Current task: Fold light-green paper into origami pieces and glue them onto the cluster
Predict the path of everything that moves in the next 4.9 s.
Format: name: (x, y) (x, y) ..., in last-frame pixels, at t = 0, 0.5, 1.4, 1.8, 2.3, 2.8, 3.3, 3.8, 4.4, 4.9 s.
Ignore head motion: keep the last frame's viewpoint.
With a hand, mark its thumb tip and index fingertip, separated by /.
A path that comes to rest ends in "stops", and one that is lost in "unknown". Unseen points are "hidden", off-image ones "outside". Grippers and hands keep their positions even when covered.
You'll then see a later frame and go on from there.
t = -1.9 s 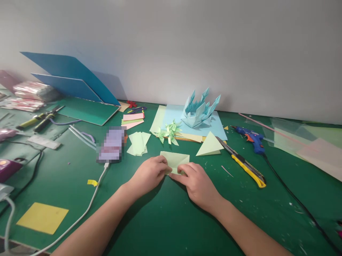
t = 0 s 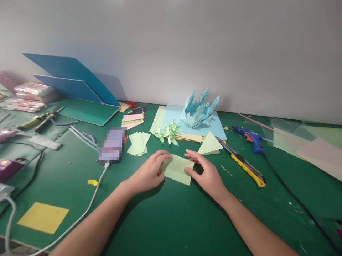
left hand: (159, 171)/(173, 158) (170, 171)/(176, 168) (171, 171)/(177, 169) (171, 172)/(178, 175) (170, 172)/(178, 168) (171, 172)/(177, 174) (173, 173)/(178, 173) (172, 172)/(177, 173) (173, 172)/(174, 179) (174, 174)/(175, 178)
right hand: (186, 166)/(186, 151) (185, 168)/(178, 168) (184, 164)/(178, 162) (185, 164)/(178, 163) (188, 161)/(182, 161) (184, 167)/(177, 167) (182, 170)/(179, 173) stops

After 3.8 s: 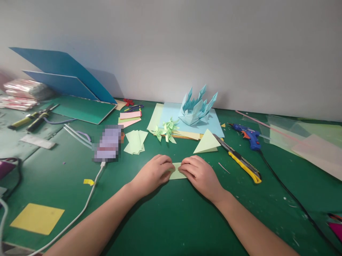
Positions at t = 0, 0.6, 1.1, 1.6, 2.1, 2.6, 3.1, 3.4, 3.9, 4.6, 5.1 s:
light-green origami paper: (177, 171) (177, 171) (178, 171) (180, 171) (181, 171) (182, 171) (180, 170) (178, 170) (177, 170) (170, 170) (167, 168)
left hand: (170, 170)/(175, 171) (171, 171)/(171, 177) (172, 172)/(172, 177) (173, 174)/(177, 179) (170, 175)/(180, 176) (173, 178)/(183, 176) (173, 183)/(183, 173) (176, 187)/(184, 173) (186, 192)/(184, 174) (187, 195)/(180, 177) (188, 194)/(181, 174)
right hand: (180, 168)/(178, 172) (180, 168)/(178, 173) (184, 168)/(179, 171) (191, 166)/(182, 169) (196, 164)/(184, 169) (196, 165)/(183, 171) (196, 165)/(183, 170) (196, 165)/(183, 170) (193, 167)/(179, 168) (173, 171)/(163, 168) (178, 168)/(167, 165)

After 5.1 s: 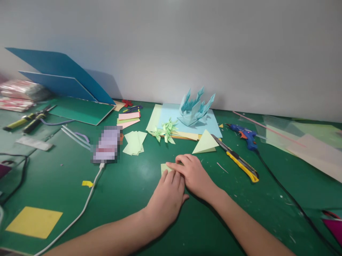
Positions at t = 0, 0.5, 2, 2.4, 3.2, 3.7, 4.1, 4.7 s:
light-green origami paper: (167, 169) (178, 170) (175, 170) (174, 179) (170, 183) (170, 183) (167, 174) (165, 174)
left hand: (187, 195)/(181, 175) (188, 194)/(185, 175) (168, 168)/(170, 155) (173, 165)/(168, 150) (176, 164)/(170, 158) (179, 168)/(169, 171) (171, 156)/(161, 163) (170, 156)/(162, 161)
right hand: (177, 168)/(166, 165) (200, 164)/(186, 165) (174, 167)/(174, 162) (173, 171)/(175, 178) (170, 178)/(175, 183) (169, 178)/(176, 184) (167, 185)/(177, 190) (173, 178)/(163, 172)

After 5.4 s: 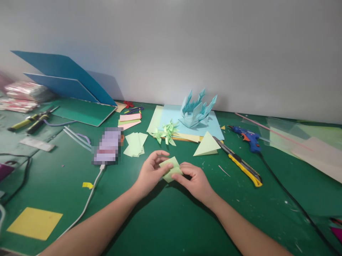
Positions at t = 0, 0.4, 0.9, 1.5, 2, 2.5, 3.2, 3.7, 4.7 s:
light-green origami paper: (171, 169) (174, 169) (171, 171) (175, 167) (173, 169) (172, 173) (171, 170) (172, 169) (169, 161)
left hand: (175, 163)/(168, 157) (173, 165)/(169, 157) (168, 164)/(173, 166) (173, 166)/(174, 165) (174, 169)/(171, 158) (172, 164)/(173, 166) (172, 161)/(170, 162) (170, 162)/(172, 162) (164, 154)/(163, 160)
right hand: (171, 173)/(175, 184) (173, 171)/(186, 181) (167, 186)/(167, 182) (172, 171)/(175, 174) (177, 165)/(180, 173) (175, 168)/(181, 176) (177, 165)/(178, 171) (177, 164)/(179, 171) (179, 168)/(173, 169)

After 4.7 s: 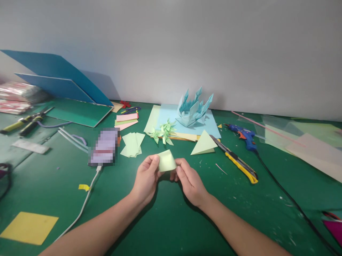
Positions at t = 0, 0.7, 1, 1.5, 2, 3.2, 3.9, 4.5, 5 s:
light-green origami paper: (167, 161) (170, 168) (170, 169) (173, 165) (175, 165) (165, 168) (167, 173) (170, 175) (170, 167)
left hand: (161, 154)/(160, 160) (164, 161)/(165, 164) (164, 161)/(166, 165) (167, 168)/(172, 169) (173, 173)/(179, 174) (161, 160)/(162, 164) (164, 163)/(166, 168) (169, 169)/(171, 167) (177, 172)/(171, 164)
right hand: (176, 167)/(171, 169) (178, 166)/(178, 168) (179, 166)/(181, 171) (179, 163)/(178, 164) (179, 165)/(178, 163) (170, 169)/(174, 176) (170, 174)/(180, 181) (171, 171)/(184, 185) (176, 166)/(187, 180)

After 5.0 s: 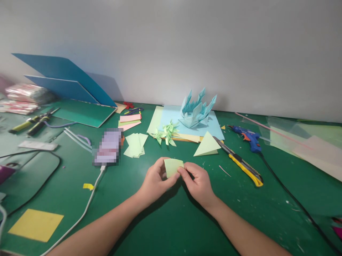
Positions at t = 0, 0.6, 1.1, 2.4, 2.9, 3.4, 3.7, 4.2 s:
light-green origami paper: (173, 168) (176, 163) (179, 158) (177, 164) (173, 163) (174, 162) (176, 161) (178, 162)
left hand: (180, 173)/(174, 165) (178, 172)/(173, 164) (173, 166)/(166, 161) (180, 177)/(177, 163) (176, 169)/(175, 164) (176, 171)/(176, 165) (175, 168)/(175, 165) (173, 165)/(172, 167)
right hand: (179, 167)/(190, 181) (182, 165)/(190, 179) (183, 161)/(186, 170) (182, 166)/(180, 167) (176, 168)/(173, 168) (179, 165)/(176, 169) (181, 163)/(180, 171) (179, 163)/(185, 167)

